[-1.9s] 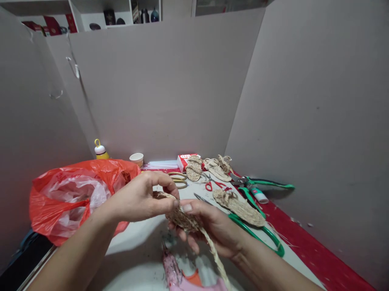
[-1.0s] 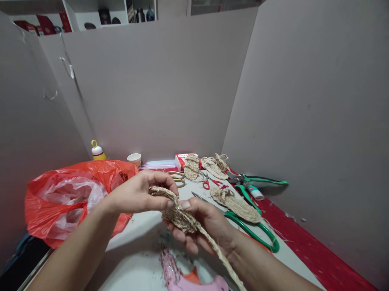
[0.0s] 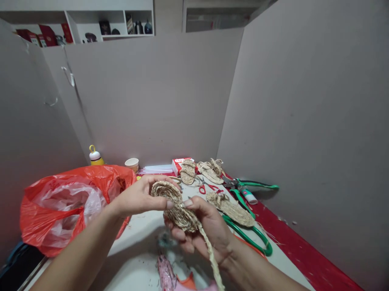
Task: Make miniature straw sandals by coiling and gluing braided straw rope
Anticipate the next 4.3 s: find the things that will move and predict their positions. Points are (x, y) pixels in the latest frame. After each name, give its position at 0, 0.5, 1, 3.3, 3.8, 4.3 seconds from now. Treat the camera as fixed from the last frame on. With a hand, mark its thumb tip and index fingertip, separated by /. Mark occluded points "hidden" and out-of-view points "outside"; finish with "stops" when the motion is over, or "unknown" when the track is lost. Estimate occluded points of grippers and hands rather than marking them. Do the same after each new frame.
coiled straw sole with rope tail: (175, 206) (176, 198) (162, 190) (144, 168) (146, 169) (158, 178)
pink hot glue gun: (176, 281) (176, 281) (176, 281) hidden hidden (208, 242)
left hand: (176, 209)/(181, 194) (184, 197)/(182, 198) (172, 192)/(169, 184) (152, 165)/(152, 165) (156, 166)/(154, 172) (169, 176)/(165, 182)
right hand: (182, 202)/(168, 214) (187, 190)/(169, 204) (181, 194)/(176, 200) unknown

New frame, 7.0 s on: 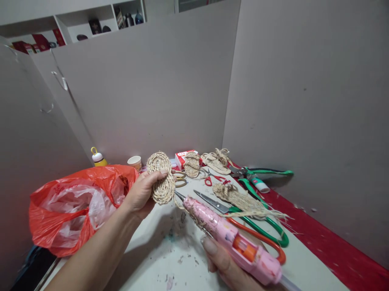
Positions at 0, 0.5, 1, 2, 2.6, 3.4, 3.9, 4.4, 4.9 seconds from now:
coiled straw sole with rope tail: (161, 178) (161, 177) (160, 176) (179, 195) (181, 196) (182, 199) stops
left hand: (169, 173)/(171, 175) (168, 173)/(170, 174) (166, 171)/(167, 172) (191, 189)/(192, 193) (191, 191)/(192, 197) (192, 191)/(197, 201) (191, 191)/(194, 200) (189, 189)/(193, 200) (188, 189)/(193, 198)

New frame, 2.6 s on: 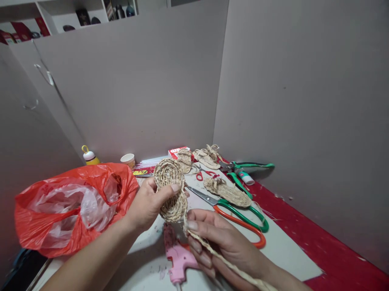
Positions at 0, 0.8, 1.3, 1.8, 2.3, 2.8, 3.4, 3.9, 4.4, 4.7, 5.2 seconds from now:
coiled straw sole with rope tail: (170, 191) (172, 194) (171, 194) (170, 193) (171, 195) (171, 197) (156, 189) (128, 182) (162, 172) (155, 205) (160, 200)
left hand: (180, 185)/(181, 191) (181, 186)/(186, 194) (180, 186)/(183, 194) (178, 184)/(182, 194) (178, 184)/(182, 192) (178, 185)/(182, 192) (161, 181)/(167, 187) (128, 175)/(142, 190) (131, 187)/(159, 188) (154, 213)/(171, 211) (161, 211)/(170, 208)
right hand: (188, 222)/(193, 233) (187, 222)/(195, 235) (191, 224)/(196, 234) (185, 223)/(191, 238) (184, 225)/(189, 238) (182, 229)/(190, 249) (171, 213)/(175, 230) (139, 209)/(151, 224) (209, 194)/(196, 182) (203, 217)/(184, 211) (190, 207)/(189, 188)

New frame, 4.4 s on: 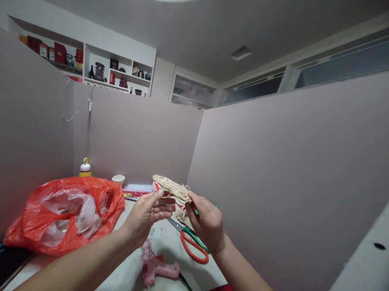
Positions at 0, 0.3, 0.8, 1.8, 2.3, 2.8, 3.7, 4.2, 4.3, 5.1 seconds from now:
coiled straw sole with rope tail: (171, 188) (161, 206) (159, 209) (158, 220) (165, 215) (169, 211) (159, 232) (155, 242) (154, 239) (157, 240)
left hand: (164, 189)/(170, 195) (166, 206)/(170, 209) (161, 212)/(165, 213) (164, 223)/(165, 226) (168, 229)/(167, 243) (173, 254)/(164, 263) (156, 212)/(162, 223) (163, 238)/(162, 225) (161, 233)/(160, 221) (163, 238)/(163, 232)
right hand: (188, 204)/(185, 196) (182, 220)/(177, 210) (176, 214)/(174, 207) (166, 228)/(165, 235) (169, 227)/(168, 231) (172, 223)/(173, 229) (181, 234)/(172, 229) (177, 241)/(173, 225) (179, 237)/(172, 222) (168, 233)/(167, 229)

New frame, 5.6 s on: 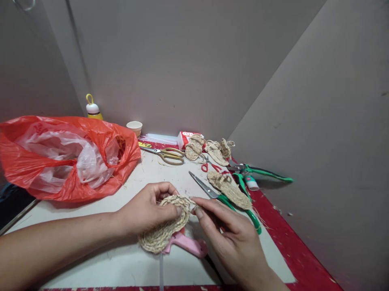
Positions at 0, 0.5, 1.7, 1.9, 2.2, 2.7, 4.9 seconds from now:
coiled straw sole with rope tail: (166, 224) (166, 223) (167, 222) (167, 223) (168, 222) (168, 218) (155, 209)
left hand: (185, 212)/(180, 203) (186, 208)/(179, 194) (183, 204)/(178, 195) (184, 204)/(181, 196) (184, 205)/(182, 198) (182, 200)/(181, 197) (169, 198)/(169, 189)
right hand: (200, 210)/(191, 203) (199, 210)/(192, 203) (195, 207)/(194, 210) (194, 208)/(193, 212) (192, 208)/(191, 212) (189, 210)/(189, 206) unknown

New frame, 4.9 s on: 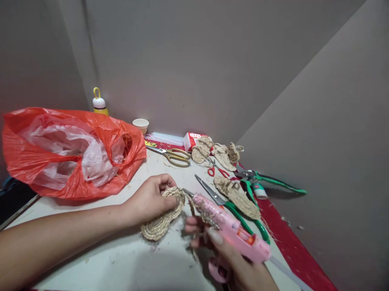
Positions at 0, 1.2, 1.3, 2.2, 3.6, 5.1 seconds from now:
coiled straw sole with rope tail: (163, 214) (184, 238) (185, 239) (183, 238) (168, 223) (167, 225)
pink hot glue gun: hidden (231, 218) (232, 218) (233, 218) (286, 198) (310, 214)
large finished straw sandal: (238, 197) (238, 197) (238, 197) (238, 197) (241, 196) (262, 189)
left hand: (178, 204)/(178, 194) (195, 234)/(200, 222) (195, 233)/(201, 222) (202, 233)/(199, 220) (192, 214)/(185, 209) (190, 213)/(185, 205)

